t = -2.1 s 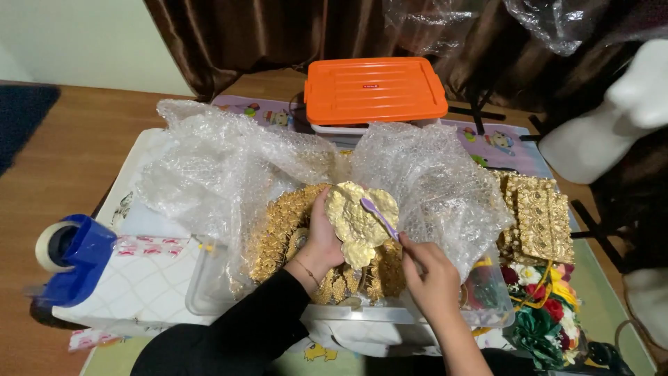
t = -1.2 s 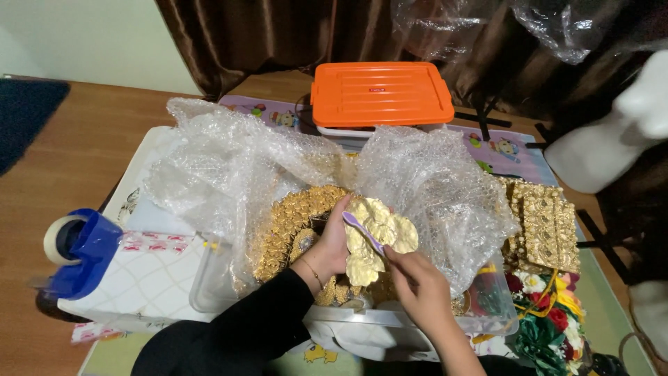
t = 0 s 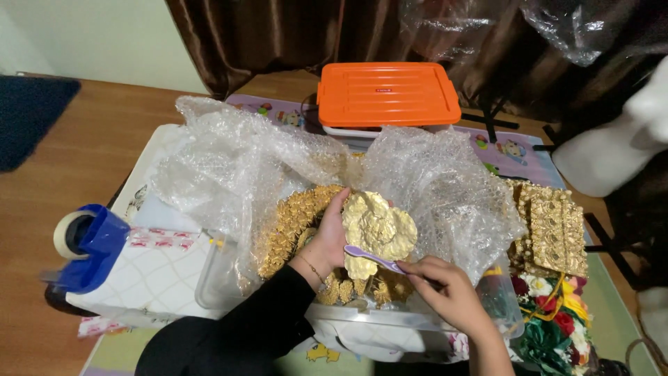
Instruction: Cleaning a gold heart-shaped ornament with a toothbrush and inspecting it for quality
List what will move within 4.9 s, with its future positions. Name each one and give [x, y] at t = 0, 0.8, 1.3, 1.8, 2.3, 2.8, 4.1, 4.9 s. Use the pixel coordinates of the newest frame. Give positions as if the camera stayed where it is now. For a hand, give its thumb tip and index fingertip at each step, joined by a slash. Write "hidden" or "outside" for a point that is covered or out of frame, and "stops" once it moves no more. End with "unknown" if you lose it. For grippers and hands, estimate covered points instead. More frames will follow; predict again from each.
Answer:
gold heart-shaped ornament: [377, 230] [359, 206] [349, 199] [355, 203] [357, 205] [358, 208] [371, 218] [361, 211]
purple and white toothbrush: [378, 260] [382, 255] [387, 253] [374, 251] [396, 237] [403, 237] [414, 212] [430, 209]
left hand: [346, 186]/[389, 200] [322, 180]/[364, 173] [309, 180]/[344, 168] [315, 181]/[351, 170] [316, 181]/[355, 169] [321, 183]/[358, 173] [340, 182]/[375, 181] [325, 177]/[366, 170]
right hand: [414, 276]/[401, 264] [414, 276]/[401, 264] [417, 273]/[405, 260] [407, 269]/[398, 254] [427, 262]/[419, 247] [435, 261]/[430, 244] [426, 246]/[424, 234] [440, 243]/[436, 225]

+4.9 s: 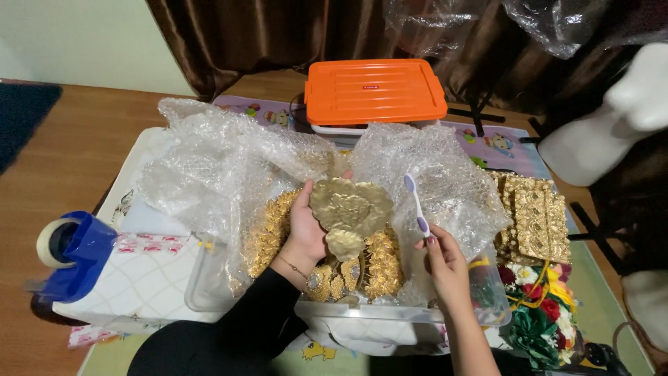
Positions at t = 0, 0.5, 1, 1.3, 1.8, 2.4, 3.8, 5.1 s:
gold heart-shaped ornament: [350, 212] [355, 220] [356, 222] [358, 243] [358, 252] [361, 250] [359, 241] [346, 213]
purple and white toothbrush: [419, 208] [398, 216] [360, 243] [369, 235] [374, 230] [388, 219] [359, 262] [378, 244]
left hand: [313, 180]/[353, 172] [323, 182]/[362, 180] [329, 186]/[367, 188] [351, 195]/[388, 215] [367, 211]/[394, 228] [363, 207]/[392, 224] [357, 202]/[386, 221] [323, 183]/[359, 188]
right hand: [429, 241]/[425, 224] [407, 252]/[400, 237] [400, 276]/[383, 248] [400, 267]/[386, 241] [409, 263]/[392, 239] [413, 257]/[404, 234] [403, 286]/[374, 270] [418, 273]/[401, 252]

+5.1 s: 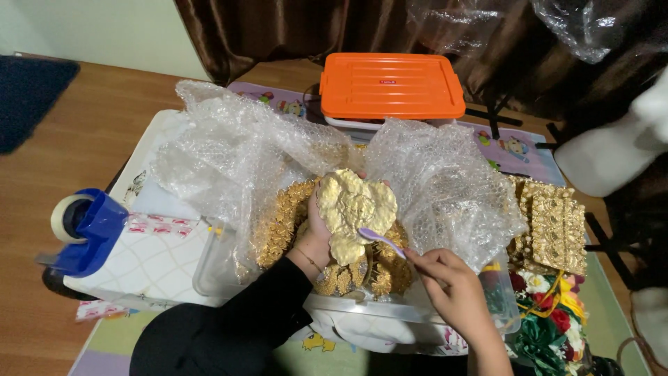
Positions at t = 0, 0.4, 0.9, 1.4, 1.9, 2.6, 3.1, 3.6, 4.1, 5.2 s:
gold heart-shaped ornament: [356, 210] [354, 216] [358, 215] [361, 219] [362, 222] [363, 226] [351, 211] [347, 208] [345, 207] [350, 210]
purple and white toothbrush: [387, 243] [383, 230] [384, 220] [381, 218] [383, 209] [376, 210] [396, 217] [394, 232] [378, 238] [374, 258]
left hand: [334, 179]/[370, 185] [324, 176]/[364, 179] [332, 179]/[368, 174] [332, 182]/[369, 173] [338, 186]/[375, 177] [341, 189]/[375, 182] [319, 180]/[352, 174] [314, 174]/[346, 169] [311, 174]/[345, 170] [316, 176]/[349, 173]
right hand: [427, 275]/[410, 253] [412, 272]/[399, 248] [406, 271]/[401, 238] [400, 265]/[399, 235] [396, 258]/[394, 230] [386, 260]/[383, 231] [406, 263]/[404, 238] [417, 275]/[405, 250] [406, 277]/[393, 254] [410, 281]/[394, 262]

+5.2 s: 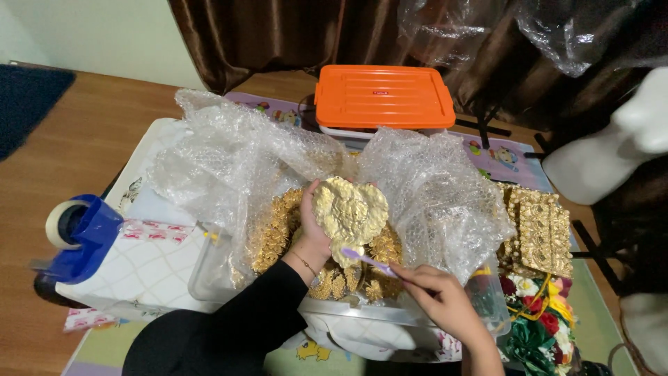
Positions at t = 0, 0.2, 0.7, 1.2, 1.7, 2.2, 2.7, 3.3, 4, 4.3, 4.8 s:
gold heart-shaped ornament: [350, 216] [348, 215] [348, 215] [349, 217] [349, 217] [360, 230] [367, 240] [366, 250] [368, 242] stops
purple and white toothbrush: [373, 263] [382, 258] [384, 239] [395, 233] [383, 234] [376, 238] [368, 245] [380, 228] [366, 256] [380, 244] [386, 233]
left hand: [318, 182]/[349, 180] [315, 181]/[347, 179] [316, 182]/[346, 178] [317, 182]/[349, 181] [316, 183]/[349, 182] [335, 190]/[370, 194] [354, 196]/[385, 207] [361, 202]/[385, 215] [362, 197]/[391, 216] [359, 198]/[391, 216] [357, 194]/[387, 212]
right hand: [407, 287]/[392, 268] [413, 288]/[398, 269] [414, 276]/[406, 251] [416, 269]/[411, 246] [404, 272]/[396, 248] [407, 275]/[396, 250] [406, 273]/[393, 251] [408, 269]/[396, 244] [403, 276]/[387, 259] [412, 277]/[396, 257] [414, 270]/[402, 248]

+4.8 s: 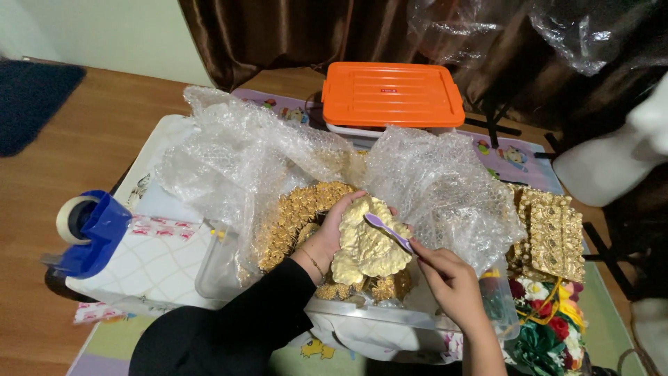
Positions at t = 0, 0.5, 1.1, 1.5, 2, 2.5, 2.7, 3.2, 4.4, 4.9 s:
gold heart-shaped ornament: [372, 240] [369, 236] [366, 230] [365, 227] [358, 218] [356, 216] [355, 214] [359, 219] [366, 228] [370, 238]
purple and white toothbrush: [391, 233] [399, 222] [400, 224] [404, 223] [404, 238] [393, 246] [385, 254] [421, 221] [372, 244] [371, 239]
left hand: [362, 193]/[393, 211] [357, 191]/[389, 201] [346, 185]/[380, 192] [343, 184]/[377, 190] [333, 178]/[367, 180] [327, 179]/[358, 179] [327, 178]/[358, 178] [332, 180]/[366, 180] [342, 188]/[377, 190] [358, 194]/[391, 205]
right hand: [420, 271]/[407, 248] [422, 261]/[416, 239] [426, 261]/[420, 236] [431, 260]/[424, 236] [437, 272]/[427, 249] [426, 277]/[413, 257] [423, 280]/[410, 260] [436, 263]/[436, 238] [407, 271]/[394, 250] [408, 270]/[394, 248]

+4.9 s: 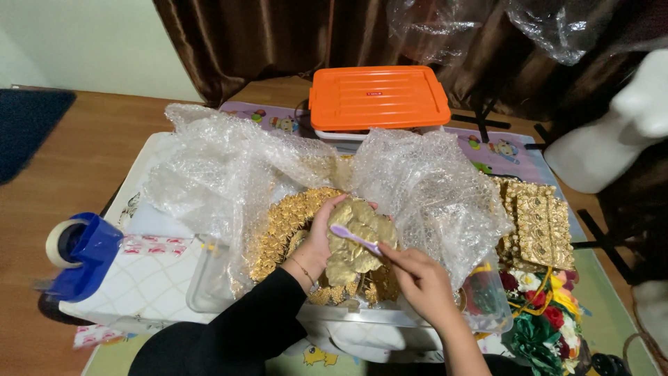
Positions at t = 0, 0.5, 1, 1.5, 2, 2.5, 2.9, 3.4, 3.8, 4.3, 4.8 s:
gold heart-shaped ornament: [358, 239] [358, 246] [358, 247] [359, 245] [358, 241] [356, 238] [358, 238] [352, 234] [350, 228] [347, 229] [340, 218]
purple and white toothbrush: [359, 240] [361, 237] [365, 229] [358, 233] [357, 236] [371, 227] [385, 222] [386, 226] [392, 225] [382, 229] [391, 238]
left hand: [342, 197]/[376, 205] [352, 201]/[383, 215] [350, 202]/[382, 215] [346, 197]/[376, 210] [341, 192]/[370, 200] [338, 192]/[371, 199] [340, 193]/[364, 201] [332, 192]/[364, 198] [327, 188]/[361, 192] [323, 189]/[356, 191] [310, 185]/[340, 183]
right hand: [397, 268]/[382, 247] [396, 266]/[383, 246] [394, 266]/[385, 241] [388, 268]/[378, 245] [393, 267]/[383, 242] [405, 264]/[395, 238] [409, 264]/[402, 238] [415, 264]/[407, 240] [417, 264]/[410, 242] [413, 267]/[405, 243] [422, 279]/[412, 258]

